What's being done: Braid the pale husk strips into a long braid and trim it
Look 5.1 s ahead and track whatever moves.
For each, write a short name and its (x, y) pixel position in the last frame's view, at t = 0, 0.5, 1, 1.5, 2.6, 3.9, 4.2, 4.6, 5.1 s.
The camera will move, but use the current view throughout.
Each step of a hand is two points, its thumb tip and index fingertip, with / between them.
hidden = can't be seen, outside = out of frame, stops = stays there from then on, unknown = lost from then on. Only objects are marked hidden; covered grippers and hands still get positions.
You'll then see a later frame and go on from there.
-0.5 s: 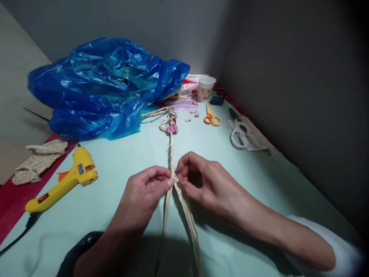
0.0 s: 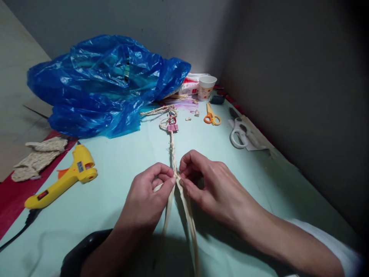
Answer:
left hand: (181, 176)/(176, 179) (178, 179)/(176, 182) (184, 182)/(185, 177) (184, 182)/(185, 178) (183, 184)/(177, 174) (185, 183)/(177, 175) (184, 182)/(175, 176) (177, 181)/(178, 183) (183, 193)/(186, 202)
right hand: (183, 179)/(182, 176) (181, 178)/(181, 174) (186, 180)/(183, 171) (186, 180)/(184, 172) (173, 195)/(175, 189) (177, 178)/(185, 198) (177, 181)/(180, 200) (187, 180)/(190, 200) (182, 181)/(178, 200)

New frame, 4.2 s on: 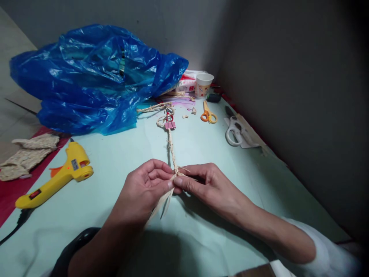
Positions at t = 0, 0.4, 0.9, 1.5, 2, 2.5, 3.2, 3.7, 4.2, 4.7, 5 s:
pale husk braid: (172, 155) (175, 153) (173, 155) (175, 155) (177, 153) (176, 154) (173, 158) (164, 158) (170, 156) stops
left hand: (182, 178)/(173, 173) (175, 178)/(176, 179) (181, 188)/(184, 197) (173, 188)/(177, 187) (187, 178)/(187, 180) (186, 177)/(182, 180) (182, 180)/(180, 182) (174, 179)/(172, 163) (165, 186)/(173, 180) (172, 198)/(178, 203) (161, 191)/(162, 195)
right hand: (175, 178)/(178, 195) (184, 177)/(187, 195) (180, 177)/(176, 195) (181, 179)/(179, 197) (184, 181)/(190, 199) (187, 180)/(184, 179) (186, 205)/(178, 204) (175, 179)/(175, 196) (172, 179)/(177, 198) (169, 182)/(157, 193) (172, 183)/(171, 200)

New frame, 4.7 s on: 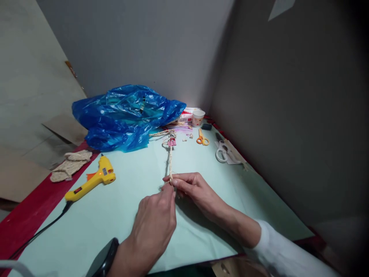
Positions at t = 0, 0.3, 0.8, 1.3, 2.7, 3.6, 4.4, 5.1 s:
pale husk braid: (171, 165) (173, 163) (172, 167) (173, 168) (163, 166) (177, 152) (163, 140) (164, 129)
pink binder clip: (172, 142) (172, 142) (172, 142) (172, 142) (170, 144) (171, 137) (188, 140) (201, 119)
left hand: (174, 194)/(178, 201) (167, 183)/(167, 190) (180, 184)/(173, 188) (178, 185)/(172, 190) (161, 182)/(153, 195) (172, 167)/(175, 171) (150, 139)/(148, 141) (158, 135)/(153, 138)
right hand: (172, 179)/(164, 188) (174, 178)/(173, 192) (177, 186)/(175, 179) (181, 199)/(180, 205) (169, 140)/(170, 141) (173, 135)/(173, 136) (189, 141)/(186, 138) (202, 123)/(207, 117)

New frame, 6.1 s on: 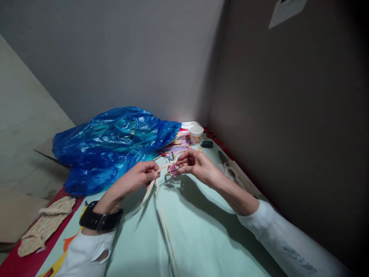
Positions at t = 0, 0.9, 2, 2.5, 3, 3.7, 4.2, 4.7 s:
pale husk braid: (163, 167) (180, 167) (183, 119) (181, 87) (154, 62) (156, 140) (159, 149) (158, 146)
pink binder clip: (174, 169) (183, 184) hidden (202, 186) (177, 173) (166, 166) (164, 170) (161, 169)
left hand: (163, 176)/(158, 178) (177, 197)/(171, 199) unknown
right hand: (178, 172)/(183, 160) (181, 168)/(180, 167) (137, 37)/(133, 6) outside outside (171, 115)/(168, 116) (179, 162)/(174, 154) (178, 167)/(178, 168)

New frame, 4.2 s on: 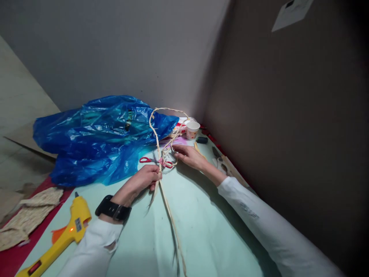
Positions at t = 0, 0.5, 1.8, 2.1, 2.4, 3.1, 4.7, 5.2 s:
pale husk braid: (157, 142) (156, 139) (157, 143) (158, 144) (158, 145) (158, 147) (160, 153) (160, 155)
pink binder clip: (162, 162) (159, 161) (160, 164) (164, 165) (164, 167) (163, 170) (168, 171) (168, 171)
left hand: (165, 178)/(159, 179) (161, 175)/(154, 177) (160, 177)/(153, 179) (164, 180)/(160, 181) (165, 182)/(159, 182) (163, 186)/(157, 186) (167, 193)/(163, 194) (165, 191)/(161, 200)
right hand: (176, 155)/(171, 148) (175, 160)/(175, 161) (174, 162)/(169, 161) (170, 162)/(166, 158) (169, 161)/(168, 162) (166, 166)/(163, 168) (168, 184)/(168, 193) (168, 186)/(168, 194)

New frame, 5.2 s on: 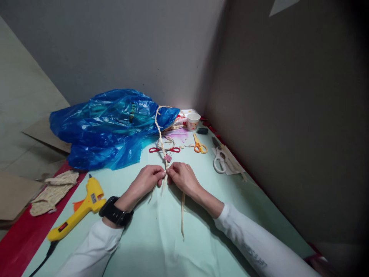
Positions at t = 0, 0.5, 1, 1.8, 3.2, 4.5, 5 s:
left hand: (166, 173)/(162, 181) (172, 181)/(173, 187) (173, 171)/(173, 175) (171, 172)/(167, 177) (170, 176)/(168, 184) (172, 169)/(170, 173) (169, 173)/(170, 176)
right hand: (169, 169)/(169, 177) (169, 170)/(169, 174) (171, 169)/(172, 173) (178, 174)/(174, 176) (171, 172)/(171, 180) stops

